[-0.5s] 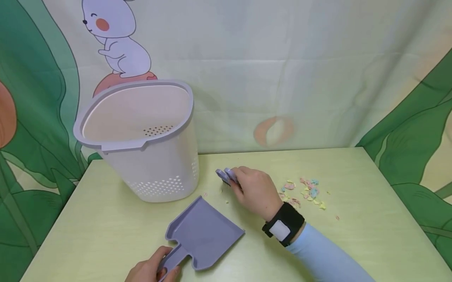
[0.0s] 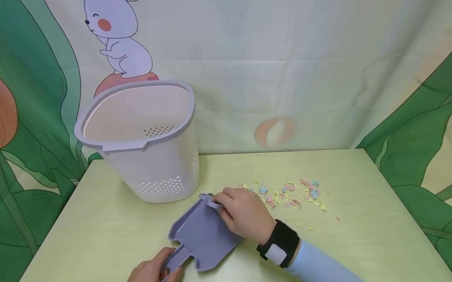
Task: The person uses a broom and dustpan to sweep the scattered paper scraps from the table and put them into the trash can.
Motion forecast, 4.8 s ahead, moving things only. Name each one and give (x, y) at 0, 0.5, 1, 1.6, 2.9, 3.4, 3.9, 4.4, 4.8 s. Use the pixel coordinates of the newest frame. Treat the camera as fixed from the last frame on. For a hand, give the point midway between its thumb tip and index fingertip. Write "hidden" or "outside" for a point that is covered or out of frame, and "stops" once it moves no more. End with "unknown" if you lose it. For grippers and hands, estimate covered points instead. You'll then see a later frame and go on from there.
purple hand brush: (215, 205) (202, 233) (224, 189) (211, 205) (254, 202) (238, 209) (254, 199) (270, 188) (256, 190)
purple dustpan: (204, 234) (197, 237) (205, 234) (204, 233) (225, 237) (226, 240) (228, 239) (225, 235) (225, 234)
colorful paper scraps: (265, 193) (265, 193) (265, 193) (265, 193) (265, 193) (265, 193) (265, 193) (265, 193) (246, 192)
left hand: (183, 246) (182, 246) (183, 246) (183, 246) (196, 245) (198, 247) (198, 247) (196, 244) (197, 243)
right hand: (213, 197) (207, 223) (221, 183) (211, 198) (252, 189) (237, 198) (251, 182) (265, 171) (255, 185)

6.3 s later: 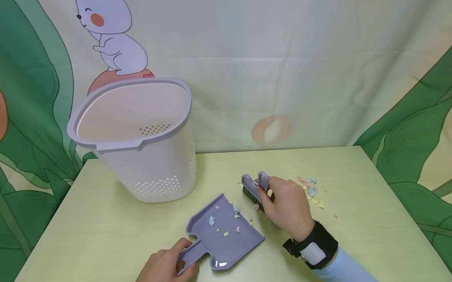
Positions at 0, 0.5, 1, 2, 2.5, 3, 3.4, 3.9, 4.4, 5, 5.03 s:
purple hand brush: (253, 190) (230, 216) (244, 201) (251, 199) (252, 211) (262, 203) (270, 211) (253, 222) (259, 209) (293, 212) (294, 211)
purple dustpan: (222, 233) (222, 235) (223, 233) (223, 233) (218, 229) (218, 229) (214, 234) (219, 242) (221, 242) (221, 231) (222, 230)
colorful paper scraps: (227, 222) (224, 228) (223, 228) (223, 228) (219, 224) (219, 223) (214, 228) (219, 238) (221, 237) (222, 226) (222, 224)
left hand: (195, 243) (195, 243) (195, 244) (195, 244) (193, 242) (192, 241) (183, 241) (182, 246) (189, 245) (191, 232) (190, 232)
right hand: (251, 185) (231, 201) (242, 184) (247, 180) (246, 188) (257, 181) (265, 191) (249, 199) (259, 189) (292, 188) (292, 188)

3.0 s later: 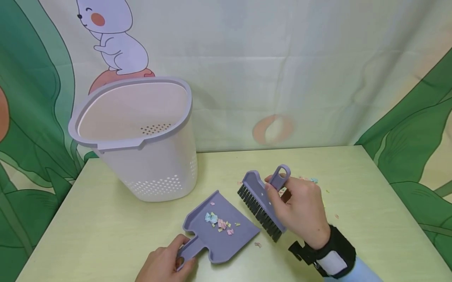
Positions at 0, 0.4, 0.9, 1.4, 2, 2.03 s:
purple hand brush: (263, 202) (270, 211) (253, 222) (260, 209) (294, 211) (295, 211)
purple dustpan: (219, 228) (215, 233) (219, 242) (221, 241) (222, 231) (223, 230)
colorful paper scraps: (220, 222) (214, 227) (220, 237) (222, 237) (223, 225) (223, 223)
left hand: (193, 240) (183, 240) (183, 245) (190, 244) (191, 232) (191, 231)
right hand: (258, 180) (266, 191) (249, 199) (260, 188) (293, 188) (293, 188)

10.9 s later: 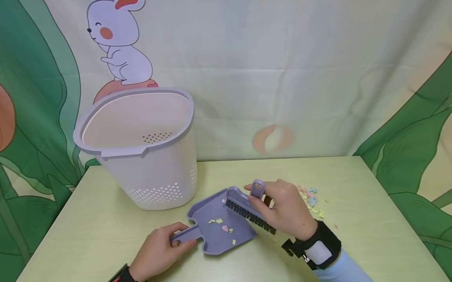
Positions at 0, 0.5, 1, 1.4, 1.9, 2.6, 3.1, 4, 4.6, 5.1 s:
purple hand brush: (249, 208) (266, 212) (270, 223) (248, 228) (264, 211) (260, 215) (258, 223) (265, 215) (268, 215) (309, 212)
purple dustpan: (220, 222) (217, 227) (219, 233) stops
left hand: (194, 227) (188, 229) (188, 232) (190, 234) stops
right hand: (240, 189) (255, 192) (263, 199) (243, 203) (261, 188) (252, 201) (253, 200) (257, 197) (262, 191) (296, 189)

